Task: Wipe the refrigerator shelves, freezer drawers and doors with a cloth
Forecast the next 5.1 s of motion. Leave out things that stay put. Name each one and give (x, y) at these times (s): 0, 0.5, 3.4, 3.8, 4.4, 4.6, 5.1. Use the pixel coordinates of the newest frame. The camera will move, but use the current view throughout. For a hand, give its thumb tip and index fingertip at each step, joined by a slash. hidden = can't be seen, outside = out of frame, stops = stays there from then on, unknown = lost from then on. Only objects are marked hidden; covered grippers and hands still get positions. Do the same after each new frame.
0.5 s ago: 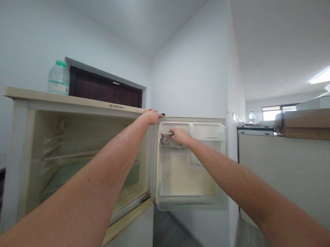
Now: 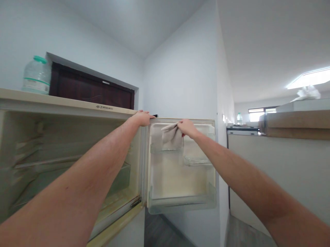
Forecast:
white cleaning cloth: (172, 137) hidden (190, 150) (201, 151) (189, 154) (193, 154) (223, 166)

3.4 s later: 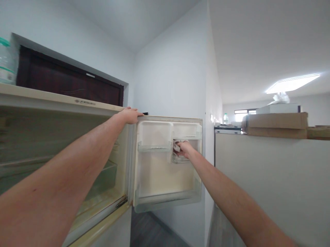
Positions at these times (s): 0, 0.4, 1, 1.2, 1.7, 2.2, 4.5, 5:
white cleaning cloth: (178, 148) (189, 148) (177, 151) (181, 151) (208, 163) (155, 171) (146, 162) (165, 165)
right hand: (175, 145)/(175, 143) (190, 142)/(189, 139) (181, 153)/(178, 155) (188, 157)/(186, 159) (208, 167)/(206, 166) (152, 171)/(153, 174) (147, 171)/(145, 168) (165, 172)/(164, 171)

